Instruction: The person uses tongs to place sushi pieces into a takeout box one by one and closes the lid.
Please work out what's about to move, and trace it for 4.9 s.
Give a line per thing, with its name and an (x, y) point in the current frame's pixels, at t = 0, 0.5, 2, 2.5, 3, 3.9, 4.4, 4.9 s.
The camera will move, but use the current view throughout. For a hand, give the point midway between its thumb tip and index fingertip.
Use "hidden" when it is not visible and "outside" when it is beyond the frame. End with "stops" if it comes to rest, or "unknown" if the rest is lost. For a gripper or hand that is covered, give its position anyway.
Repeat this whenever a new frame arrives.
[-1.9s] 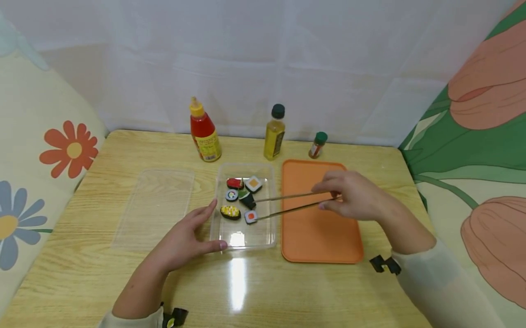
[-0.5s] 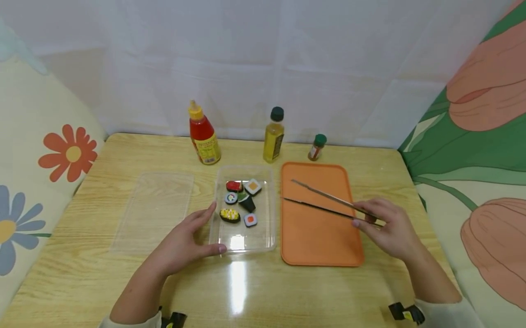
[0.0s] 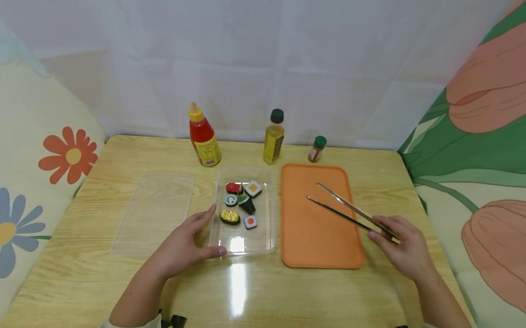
metal tongs: (356, 216) (379, 219) (391, 230) stops
right hand: (353, 227) (373, 232) (378, 239) (378, 241) (376, 234) (326, 221) (296, 224) (269, 229)

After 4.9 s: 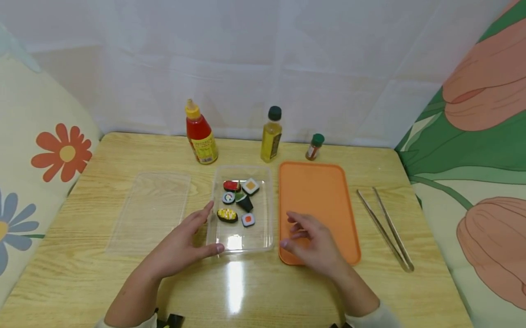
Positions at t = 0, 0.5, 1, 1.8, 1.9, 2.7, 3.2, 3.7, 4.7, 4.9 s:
right hand: (267, 227) (253, 230) (252, 230) (251, 231) (251, 231) (212, 245) (174, 250) (150, 247) (152, 238) (152, 241)

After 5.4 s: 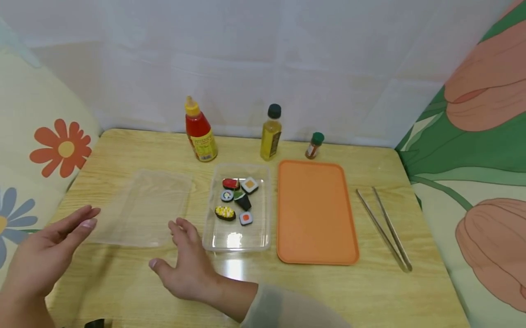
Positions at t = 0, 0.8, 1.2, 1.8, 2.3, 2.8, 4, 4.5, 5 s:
clear plastic lid: (140, 210) (130, 212) (124, 224) (160, 212) (174, 203) (216, 199) (238, 207) stops
left hand: (82, 214) (63, 214) (64, 209) (105, 213) (125, 201) (164, 194) (196, 199) stops
right hand: (147, 239) (160, 226) (163, 230) (192, 209) (202, 194) (232, 193) (252, 195) stops

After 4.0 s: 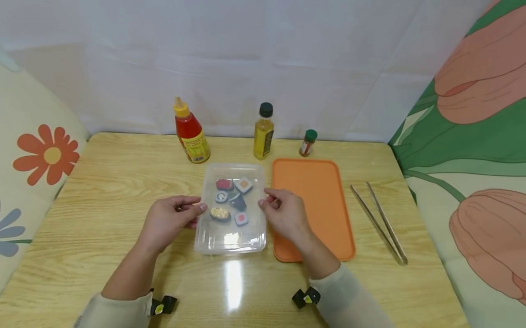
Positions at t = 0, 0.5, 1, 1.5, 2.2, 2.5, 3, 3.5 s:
left hand: (189, 202) (190, 199) (191, 201) (190, 210) (190, 222) (188, 200) (197, 174) (198, 173)
right hand: (246, 196) (247, 194) (247, 194) (246, 202) (245, 212) (249, 191) (240, 170) (239, 170)

